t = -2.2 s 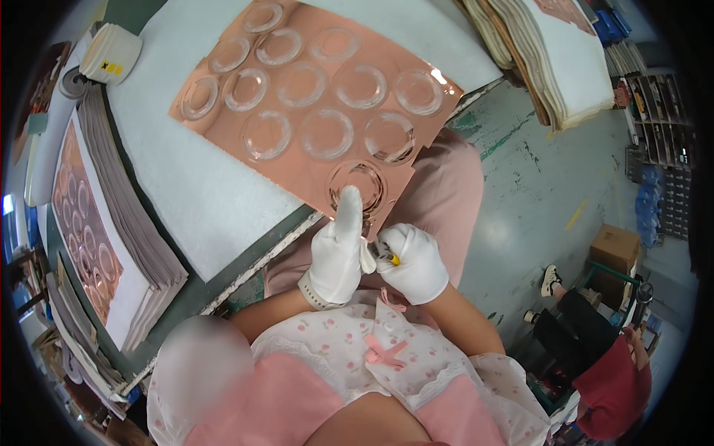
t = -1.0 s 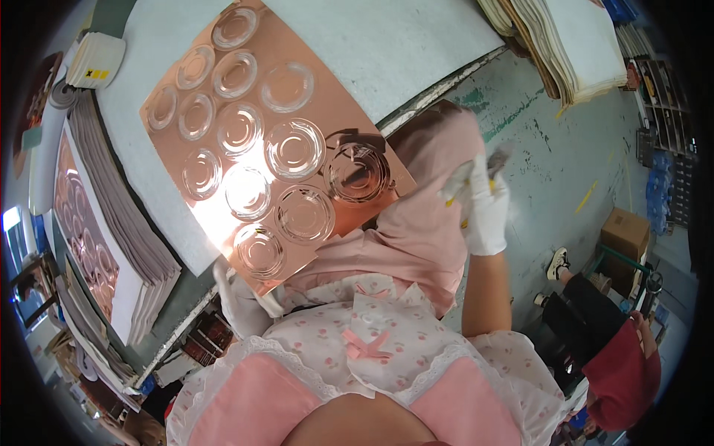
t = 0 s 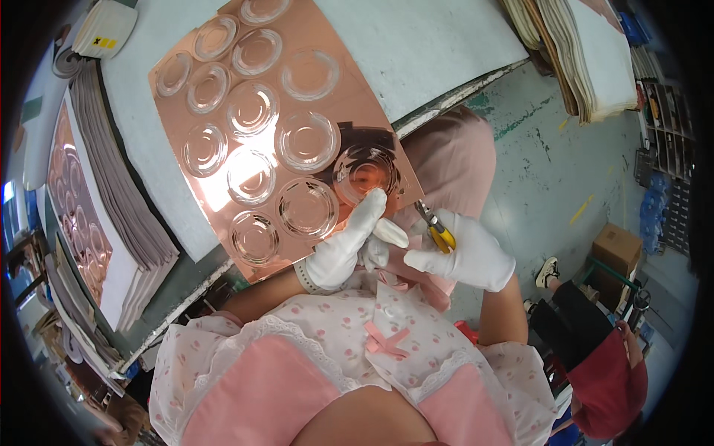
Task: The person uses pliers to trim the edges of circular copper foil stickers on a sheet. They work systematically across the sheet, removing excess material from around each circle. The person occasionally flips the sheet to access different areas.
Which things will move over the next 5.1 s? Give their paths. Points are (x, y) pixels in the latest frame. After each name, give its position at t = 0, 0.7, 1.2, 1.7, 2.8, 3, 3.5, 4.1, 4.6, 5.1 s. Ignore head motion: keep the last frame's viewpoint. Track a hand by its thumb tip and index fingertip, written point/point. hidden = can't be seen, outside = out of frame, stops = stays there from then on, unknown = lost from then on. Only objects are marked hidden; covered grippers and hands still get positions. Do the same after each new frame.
embossed copper foil sheet: (263, 120) (265, 121) (266, 122) (266, 120) (251, 147) (258, 147) (176, 168) outside (338, 103) (319, 110)
yellow-handled pliers: (435, 226) (433, 221) (435, 216) (432, 215) outside outside outside (578, 77) (511, 113) (501, 124)
left hand: (368, 197)/(401, 245) (369, 197)/(401, 239) (373, 193)/(399, 235) (376, 195)/(400, 240) (284, 254)/(294, 238) (294, 256)/(292, 237) (193, 270)/(173, 235) (123, 118)/outside (225, 103)/(196, 67) (181, 59)/(184, 59)
right hand: (411, 261)/(428, 239) (408, 259)/(429, 237) (411, 245)/(443, 228) (410, 240)/(440, 225) outside outside outside (554, 63)/(545, 51) (484, 112)/(484, 108) (463, 140)/(466, 138)

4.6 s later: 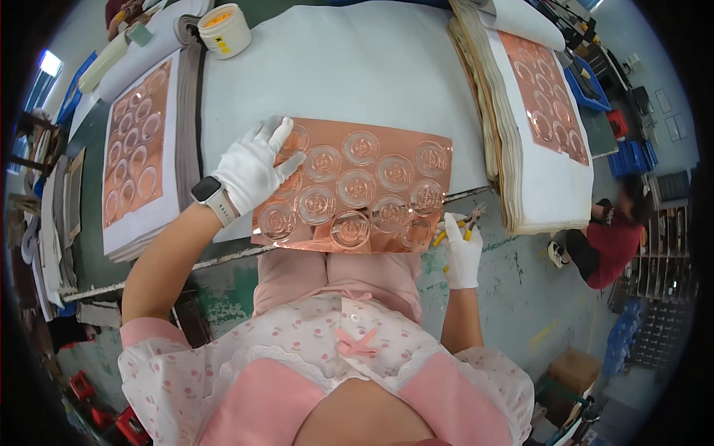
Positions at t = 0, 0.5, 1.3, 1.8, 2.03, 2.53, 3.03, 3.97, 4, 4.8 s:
embossed copper foil sheet: (355, 185) (341, 185) (298, 165) (298, 166) (297, 166) (298, 166) (300, 166) (299, 164) stops
yellow-handled pliers: (469, 223) (455, 228) (386, 258) (392, 255) (388, 254) (389, 253) (390, 254) (389, 254) (390, 254) (416, 222)
left hand: (290, 152)/(282, 119) (273, 105)/(273, 105) (355, 277)/(357, 281) (357, 265)/(362, 223) (354, 263)/(360, 223) (347, 266)/(361, 223) (345, 262)/(361, 224) (352, 260)/(359, 222) (352, 260)/(359, 221) (260, 255)/(270, 270)
right hand: (449, 219)/(450, 217) (425, 233)/(428, 232) (370, 281)/(380, 280) (371, 266)/(388, 272) (371, 272)/(385, 270) (372, 268)/(385, 265) (373, 264)/(394, 267) (374, 266)/(395, 265) (374, 267)/(396, 265) (391, 223)/(396, 227)

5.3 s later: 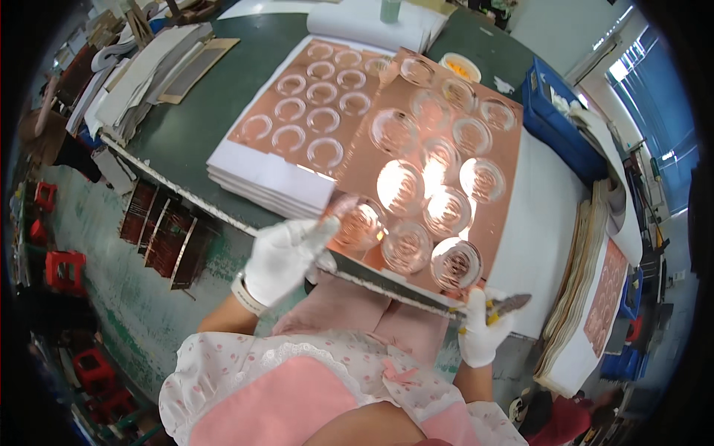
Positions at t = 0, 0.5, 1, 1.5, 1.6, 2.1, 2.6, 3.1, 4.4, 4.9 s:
embossed copper foil sheet: (435, 165) (330, 100) (322, 102) (327, 103) (327, 103) (327, 103) (327, 103) hidden hidden hidden
yellow-handled pliers: (498, 309) (393, 155) (385, 154) (421, 13) (411, 6) (437, 11) (473, 34) (416, 12) (419, 5) (415, 2)
small pale green roll: (390, 10) (390, 10) (390, 10) (390, 10) (390, 10) (415, 6) (450, 34) (408, 21) stops
white paper sheet: (368, 22) (368, 22) (368, 22) (363, 17) (363, 19) (366, 22) (318, 42) (322, 113) stops
left hand: (336, 223)/(336, 231) (252, 106)/(252, 121) (238, 114)/(221, 141) (311, 27)/(309, 27) (314, 21)/(312, 24) (313, 9)/(303, 36) (267, 64)/(272, 51) (230, 156)/(228, 147) (216, 161)/(218, 143) (250, 176)/(254, 153)
right hand: (472, 293)/(476, 295) (365, 158)/(370, 167) (364, 163)/(370, 173) (410, 21)/(419, 11) (403, 14)/(409, 1) (423, 7)/(430, 5) (458, 34)/(464, 34) (411, 16)/(417, 14) (414, 11)/(422, 7) (409, 11)/(418, 6)

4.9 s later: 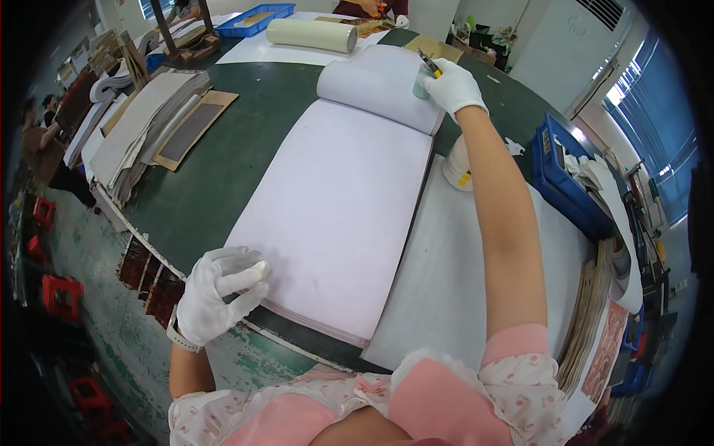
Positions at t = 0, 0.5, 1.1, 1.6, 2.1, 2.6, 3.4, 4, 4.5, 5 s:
yellow-handled pliers: (431, 65) (455, 214) (580, 426) (599, 402) outside (477, 430) (435, 434) (435, 434) (438, 430) (441, 429)
embossed copper foil sheet: (606, 351) (606, 351) (606, 351) (607, 351) (563, 409) (474, 349) (450, 337) stops
white paper sheet: (335, 212) (380, 299) stops
left hand: (262, 293)/(265, 274) (345, 345)/(360, 288) (338, 286)/(346, 270) (361, 325)/(369, 308) (497, 387)/(497, 396) (434, 362)/(438, 338) (421, 414)/(434, 402) (433, 405)/(436, 398) stops
right hand: (425, 77)/(433, 68) (439, 218)/(447, 203) (595, 409)/(591, 412) (602, 390)/(601, 391) outside (459, 426)/(469, 417) (417, 444)/(426, 429) outside/(423, 437) (421, 440)/(427, 433) (423, 445)/(427, 436)

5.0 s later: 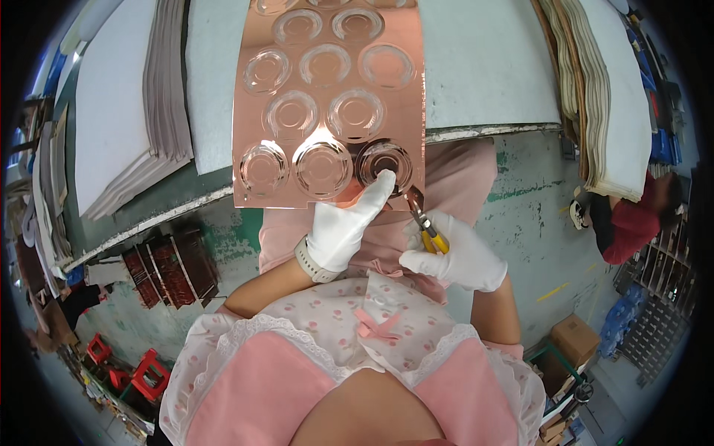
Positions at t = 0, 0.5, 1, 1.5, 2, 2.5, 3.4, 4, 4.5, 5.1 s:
yellow-handled pliers: (425, 225) (420, 224) (419, 225) (419, 220) (441, 242) (423, 229) (466, 229) (431, 232) (357, 193) (384, 208)
embossed copper foil sheet: (326, 74) (326, 74) (332, 68) (331, 66) (331, 66) (337, 68) outside (322, 29) (313, 30) (319, 50)
left hand: (386, 188)/(385, 177) (399, 192)/(408, 177) (394, 180)/(397, 169) (399, 174)/(398, 158) (381, 193)/(389, 161) (395, 178)/(395, 169) unknown
right hand: (404, 265)/(416, 244) (396, 239)/(412, 233) (402, 248)/(409, 244) (399, 236)/(409, 238) (416, 260)/(437, 235) (400, 249)/(406, 241) (446, 251)/(451, 237) (413, 252)/(415, 240) (341, 217)/(344, 213) (372, 219)/(386, 237)

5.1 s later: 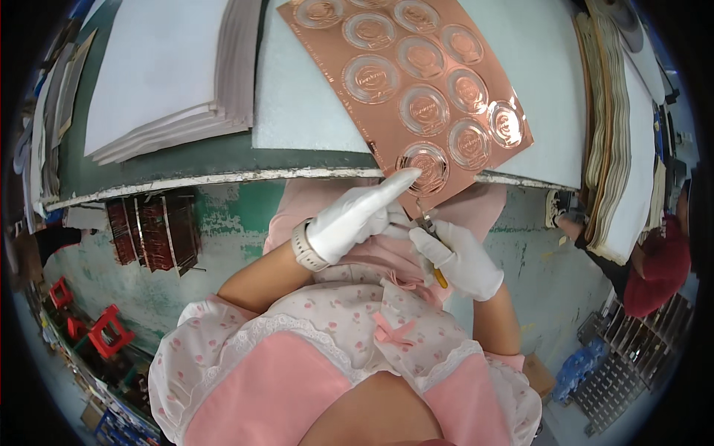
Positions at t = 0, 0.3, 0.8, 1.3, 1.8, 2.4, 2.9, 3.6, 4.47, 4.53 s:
yellow-handled pliers: (427, 227) (428, 231) (427, 227) (424, 230) (421, 226) (492, 226) (474, 205) (459, 229) (450, 231) (451, 229)
embossed copper foil sheet: (415, 65) (415, 74) (414, 73) (417, 74) (418, 72) (395, 87) (377, 86) (378, 83) (382, 88) (383, 88)
left hand: (392, 205)/(415, 180) (399, 222)/(418, 190) (402, 206)/(425, 183) (402, 191)/(422, 180) (402, 193)/(420, 185) (333, 207)/(324, 223) (310, 221)/(318, 206) (432, 188)/(438, 225) (432, 195)/(434, 228) (434, 196)/(434, 230)
right hand: (416, 236)/(421, 253) (417, 240)/(423, 258) (419, 234)/(420, 254) (416, 238)/(408, 239) (412, 241)/(410, 247) (482, 233)/(469, 230) (457, 201)/(451, 205) (441, 236)/(441, 234) (436, 245)/(437, 245) (438, 240)/(438, 245)

